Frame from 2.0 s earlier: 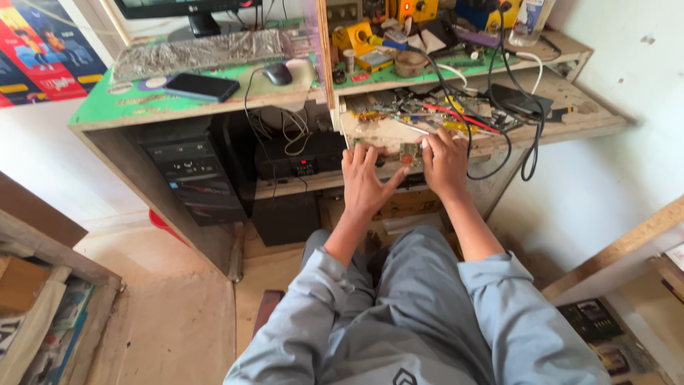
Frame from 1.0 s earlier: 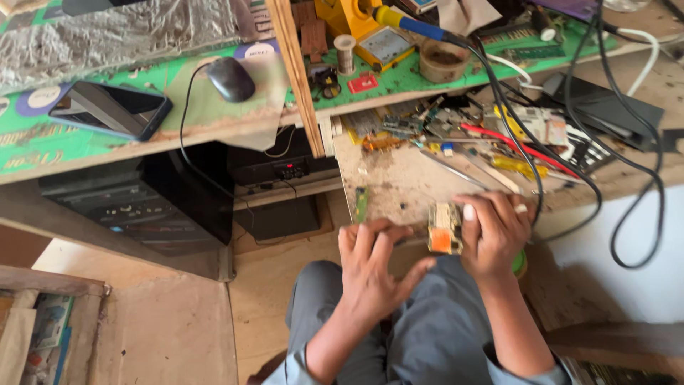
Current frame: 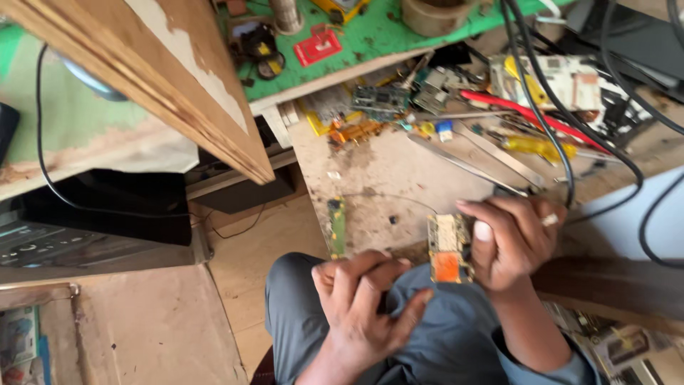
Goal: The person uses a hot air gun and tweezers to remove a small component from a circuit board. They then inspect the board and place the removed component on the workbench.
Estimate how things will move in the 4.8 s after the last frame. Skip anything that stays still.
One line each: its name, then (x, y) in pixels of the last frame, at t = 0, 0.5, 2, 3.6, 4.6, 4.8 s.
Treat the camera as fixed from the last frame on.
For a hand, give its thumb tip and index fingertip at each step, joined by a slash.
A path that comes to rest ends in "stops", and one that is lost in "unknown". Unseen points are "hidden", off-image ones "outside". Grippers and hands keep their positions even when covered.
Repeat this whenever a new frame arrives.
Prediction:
phone circuit board with orange patch: (449, 249) (449, 249) (449, 249) (449, 249) (432, 273) (428, 277)
wooden sliding desk tray: (497, 137) (497, 137) (490, 135) (490, 171) stops
left hand: (429, 294)/(401, 262) (413, 260)/(396, 234) (338, 225)/(371, 217) (328, 286)/(349, 296) (402, 306)/(389, 288) (403, 306)/(390, 288)
right hand: (478, 223)/(465, 203) (470, 206)/(458, 194) outside outside (435, 316)/(432, 226) (429, 317)/(424, 225)

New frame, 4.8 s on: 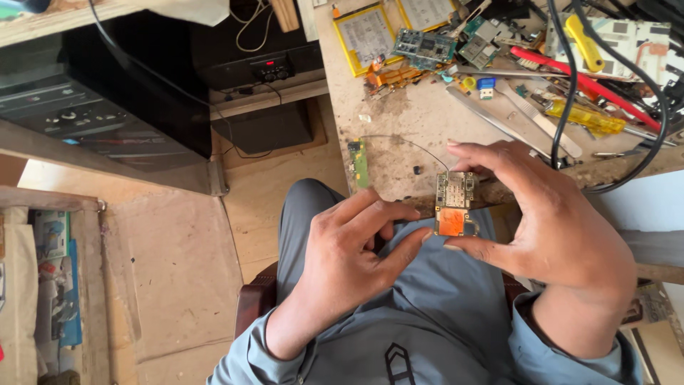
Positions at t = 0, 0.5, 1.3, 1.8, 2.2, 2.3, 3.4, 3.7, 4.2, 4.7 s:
left hand: (424, 234)/(413, 214) (424, 235)/(399, 229) (420, 230)/(412, 217) (422, 232)/(413, 220) (426, 237)/(416, 221) (427, 239)/(417, 223) (431, 240)/(418, 226) (430, 239)/(417, 225) (233, 64)/(222, 97) outside
right hand: (451, 246)/(456, 147) (464, 196)/(471, 133) (492, 162)/(495, 143) (481, 165)/(487, 144) (477, 166)/(476, 151) (476, 171)/(474, 152) (477, 172)/(476, 148) (475, 170)/(474, 147) (472, 170)/(474, 148) (480, 171)/(484, 147)

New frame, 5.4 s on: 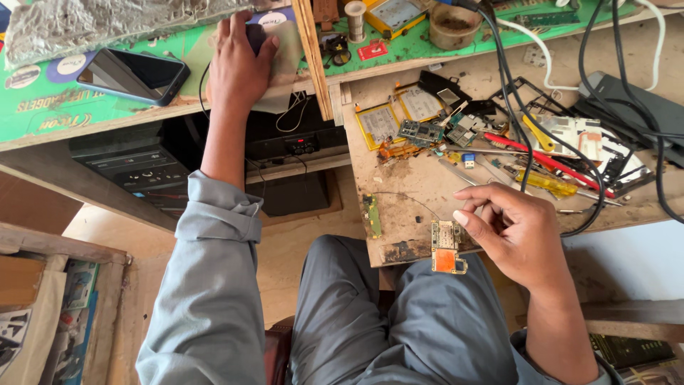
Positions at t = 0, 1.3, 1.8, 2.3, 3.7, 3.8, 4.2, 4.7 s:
left hand: (273, 41)/(247, 14) (281, 52)/(254, 9) (272, 48)/(242, 8) (276, 48)/(242, 3) (274, 49)/(236, 1) (274, 49)/(237, 2) stops

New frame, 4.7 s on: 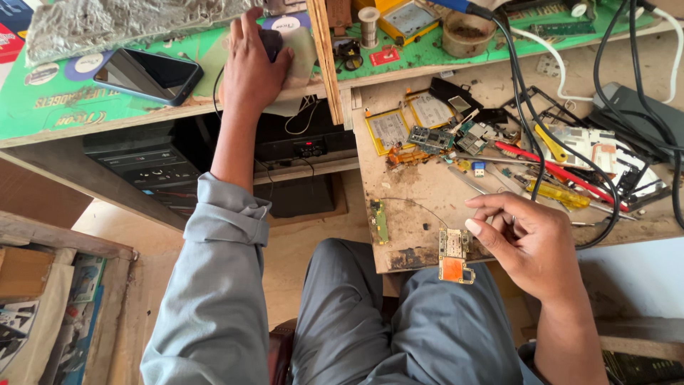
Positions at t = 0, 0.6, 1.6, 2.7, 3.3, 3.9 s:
black wired computer mouse: (268, 45) (271, 46) (273, 58) hidden hidden hidden
left hand: (289, 51)/(258, 6) (290, 52)/(256, 8) (263, 108)/(265, 112) (446, 288)/(437, 269) (442, 284)/(435, 262) (440, 284)/(435, 265)
right hand: (471, 224)/(472, 205) (473, 222)/(473, 203) (471, 223)/(472, 207) (466, 226)/(464, 211) (464, 232)/(457, 212) (463, 228)/(459, 211)

